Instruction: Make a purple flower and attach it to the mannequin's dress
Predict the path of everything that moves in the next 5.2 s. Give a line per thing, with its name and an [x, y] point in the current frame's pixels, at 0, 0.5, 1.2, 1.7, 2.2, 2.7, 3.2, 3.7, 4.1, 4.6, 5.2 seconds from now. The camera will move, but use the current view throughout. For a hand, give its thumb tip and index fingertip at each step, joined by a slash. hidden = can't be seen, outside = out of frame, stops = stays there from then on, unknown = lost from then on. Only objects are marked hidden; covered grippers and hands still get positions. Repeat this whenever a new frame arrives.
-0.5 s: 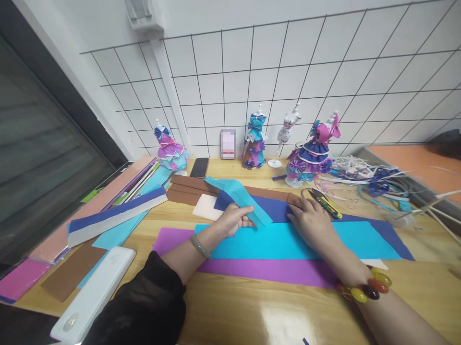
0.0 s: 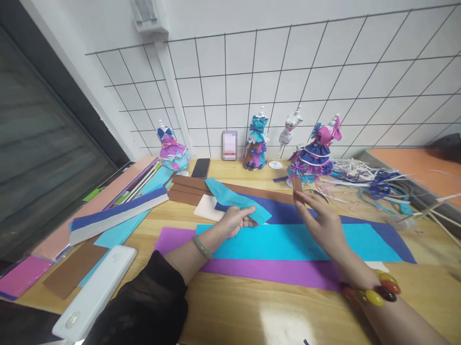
long turquoise paper strip: [235, 198] [241, 195] [235, 191] [237, 192] [241, 194] [247, 198] [246, 198] [241, 195] [239, 194] [239, 194] [239, 199]
small brown paper piece: [297, 189] [269, 227] [272, 234] [283, 223] [275, 226] [275, 248] [271, 247] [270, 238] stops
left hand: [258, 209]/[257, 215] [265, 216]/[264, 218] [249, 198]/[255, 210] [249, 199]/[250, 211] [254, 205]/[256, 210] [260, 208]/[263, 211] [258, 207]/[260, 212] [252, 203]/[255, 207] [252, 202]/[254, 207] [251, 202]/[252, 205] [252, 203]/[251, 205]
right hand: [298, 205]/[292, 194] [271, 228]/[266, 211] [270, 230]/[275, 239] [278, 217]/[276, 220] [270, 221]/[269, 225] [269, 222]/[261, 226] [266, 224]/[258, 222] [273, 217]/[269, 216] [270, 220]/[268, 222] [268, 222]/[267, 225] [268, 224]/[271, 231]

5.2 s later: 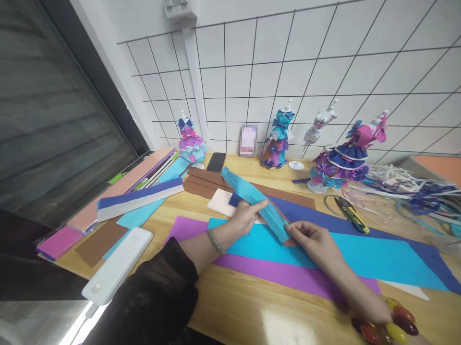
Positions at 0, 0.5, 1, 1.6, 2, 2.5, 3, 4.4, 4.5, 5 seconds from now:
right hand: [286, 226]/[288, 234] [285, 227]/[287, 233] [284, 228]/[288, 235] [284, 229]/[289, 234] [284, 229]/[289, 234] [284, 229]/[291, 234] [284, 228]/[291, 235] [285, 229]/[291, 219] stops

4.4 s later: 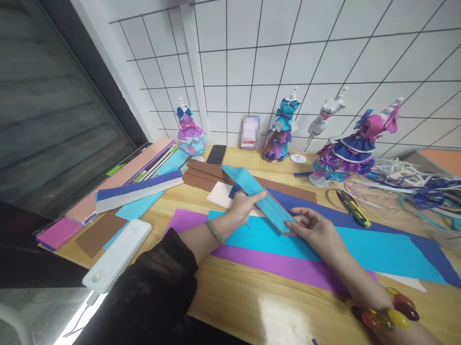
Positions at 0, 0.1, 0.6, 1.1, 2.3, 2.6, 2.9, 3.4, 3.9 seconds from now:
long turquoise paper strip: [254, 190] [254, 190] [253, 189] [254, 188] [260, 187] [266, 192] [271, 197] [280, 194] [281, 203]
small brown paper piece: [284, 233] [284, 233] [284, 233] [281, 233] [272, 236] [268, 236] [272, 247] [276, 241] [265, 244]
left hand: [266, 194]/[262, 193] [266, 194]/[262, 193] [265, 193]/[261, 192] [266, 193]/[261, 192] [275, 197]/[271, 195] [283, 205]/[278, 203] [288, 212]/[284, 210] [289, 211]/[291, 213] [298, 223]/[298, 225]
right hand: [286, 222]/[292, 212] [285, 222]/[292, 212] [285, 222]/[291, 212] [283, 226]/[287, 214] [275, 242]/[272, 213] [281, 231]/[272, 222] [280, 231]/[279, 236] [285, 224]/[277, 219] [300, 209]/[287, 216]

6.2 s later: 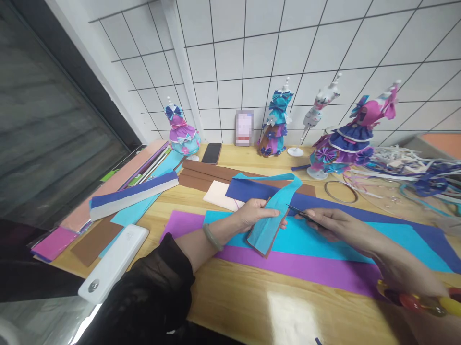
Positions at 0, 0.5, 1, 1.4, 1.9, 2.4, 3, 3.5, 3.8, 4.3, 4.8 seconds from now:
yellow and black snips: [306, 217] [301, 216] [300, 216] [299, 216] [298, 216] [293, 212] stops
right hand: [307, 214]/[306, 226] [303, 213]/[307, 227] [300, 214]/[303, 227] [300, 214]/[304, 228] [300, 214]/[304, 228] [296, 215]/[297, 227] [296, 214]/[296, 227] [294, 213]/[292, 225] stops

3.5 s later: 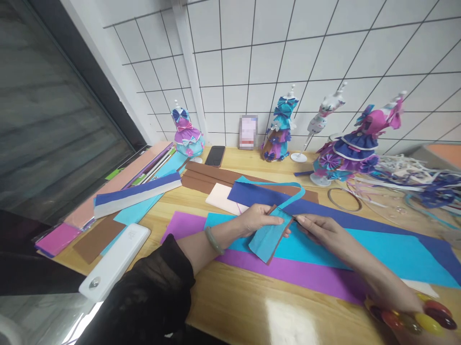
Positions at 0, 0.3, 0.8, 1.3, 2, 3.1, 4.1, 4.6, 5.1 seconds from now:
small brown paper piece: [275, 248] [275, 249] [274, 248] [274, 249] [274, 249] [283, 222] [281, 229] [280, 228] [279, 224]
yellow and black snips: [295, 218] [294, 219] [294, 219] [293, 218] [295, 209] [345, 212] stops
short turquoise paper piece: hidden hidden hidden hidden [269, 236] [274, 225] [278, 221] [278, 222] [276, 218]
left hand: [288, 222]/[289, 224] [288, 224]/[289, 226] [289, 224]/[289, 226] [288, 225]/[289, 227] [288, 224]/[289, 226] [280, 204]/[283, 206] [285, 210]/[283, 209] [284, 209]/[282, 208] [281, 206]/[279, 204]
right hand: [297, 219]/[294, 231] [296, 220]/[293, 231] [296, 219]/[295, 234] [295, 219]/[294, 234] [301, 214]/[293, 217] [291, 221]/[290, 202] [280, 229]/[282, 207] stops

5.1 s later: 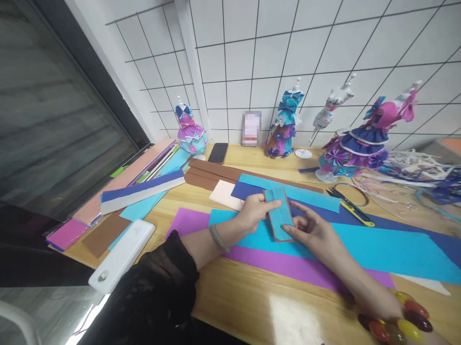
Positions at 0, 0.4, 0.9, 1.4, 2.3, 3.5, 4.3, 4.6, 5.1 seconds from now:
small brown paper piece: [284, 220] [286, 212] [284, 208] [284, 207] [284, 207] [286, 202] [278, 199] stops
yellow and black snips: [352, 208] [352, 208] [352, 208] [352, 208] [352, 208] [352, 198] [302, 204] stops
short turquoise paper piece: [280, 215] [282, 209] [280, 207] [279, 205] [280, 205] [278, 198] [272, 196] [271, 193] [271, 193]
left hand: [286, 202]/[284, 200] [286, 197]/[283, 197] [279, 195]/[278, 193] [279, 192]/[274, 192] [280, 193]/[274, 194] [281, 194]/[272, 196] [274, 193]/[263, 195] stops
right hand: [284, 226]/[288, 202] [280, 229]/[286, 203] [281, 229]/[289, 200] [286, 226]/[292, 199] [285, 225]/[292, 200] [360, 207]/[355, 200] [311, 209]/[306, 212] [307, 212]/[302, 210] [309, 210]/[303, 209]

